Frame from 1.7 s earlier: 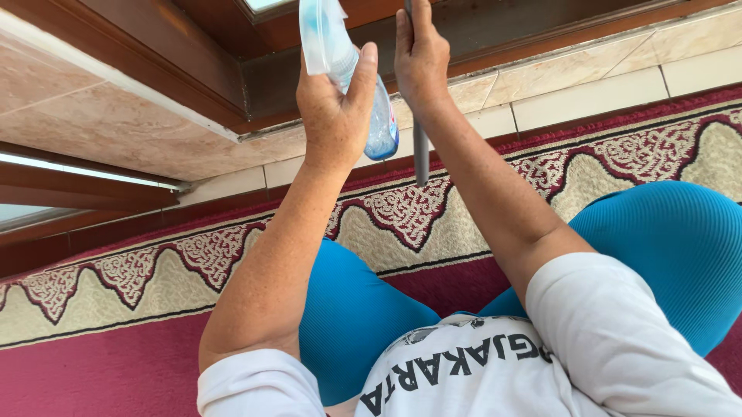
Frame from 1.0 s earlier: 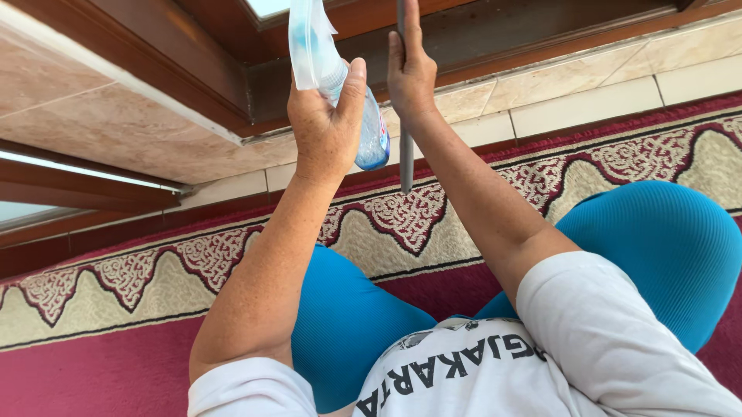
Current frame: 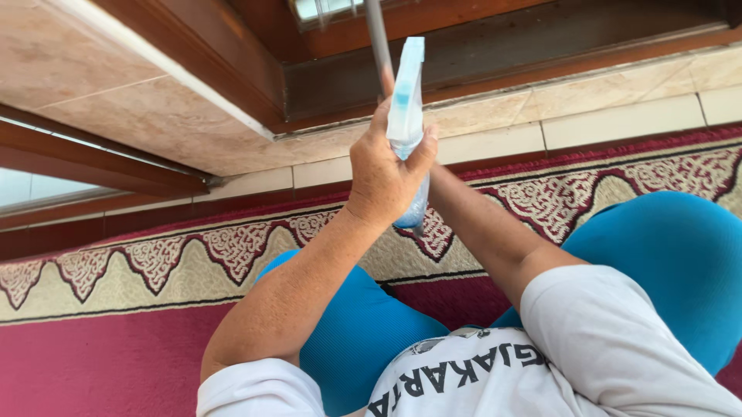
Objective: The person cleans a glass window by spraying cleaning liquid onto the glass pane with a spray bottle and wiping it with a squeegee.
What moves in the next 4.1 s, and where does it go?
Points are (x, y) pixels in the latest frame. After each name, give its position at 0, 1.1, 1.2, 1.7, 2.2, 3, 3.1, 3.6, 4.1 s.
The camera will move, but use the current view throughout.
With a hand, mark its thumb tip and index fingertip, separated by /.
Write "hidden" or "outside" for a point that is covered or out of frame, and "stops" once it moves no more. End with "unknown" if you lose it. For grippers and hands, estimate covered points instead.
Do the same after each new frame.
clear spray bottle with blue liquid: (407, 137) (483, 135) (486, 137) (493, 139) (486, 140) (476, 145) (479, 150) (471, 157) (478, 154)
pink squeegee with grey handle: (385, 72) (480, 71) (488, 98) (560, 51) (543, 87) (530, 90) (530, 84) (517, 44) outside
left hand: (433, 130)/(409, 93) (503, 164)/(491, 115) (503, 165)/(493, 117) (511, 167)/(505, 118) (504, 165)/(499, 121) (493, 165)/(489, 121) (495, 169)/(492, 125) (490, 170)/(485, 131) (499, 169)/(492, 123)
right hand: (388, 107)/(387, 111) (474, 105)/(504, 60) (479, 123)/(498, 88) (560, 22)/outside (530, 87)/(565, 52) (519, 104)/(547, 74) (514, 101)/(544, 68) (503, 52)/(533, 8) outside

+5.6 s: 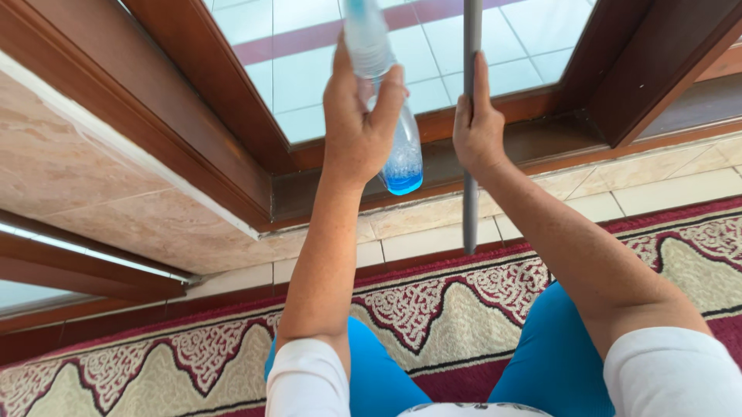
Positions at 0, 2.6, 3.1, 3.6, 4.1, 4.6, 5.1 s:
clear spray bottle with blue liquid: (383, 98) (360, 141) (344, 140) (364, 191) stops
pink squeegee with grey handle: (472, 81) (487, 114) (461, 53) (460, 54) (455, 13) (441, 23) (459, 24)
left hand: (399, 72)/(375, 22) (365, 114)/(346, 85) (332, 125)/(288, 84) (464, 157)/(441, 113) (454, 86)/(434, 32) (449, 115)/(431, 71) (444, 97)/(426, 31)
right hand: (461, 102)/(482, 59) (454, 81)/(457, 39) (454, 79)/(465, 28) (452, 56)/outside (493, 114)/(513, 48) (474, 109)/(485, 54) (453, 161)/(470, 101)

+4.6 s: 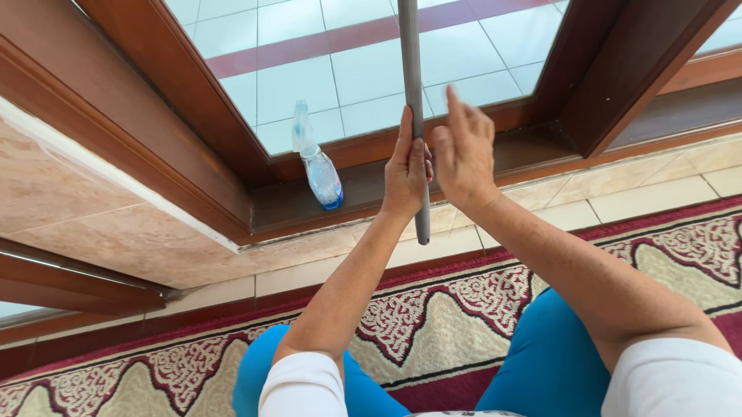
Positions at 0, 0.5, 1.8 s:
pink squeegee with grey handle: (412, 70) (422, 70) (452, 19)
left hand: (421, 141)/(405, 106) (413, 125)/(396, 75) (456, 273)/(463, 259)
right hand: (436, 134)/(445, 92) (424, 178)/(433, 128) (441, 90)/(461, 44)

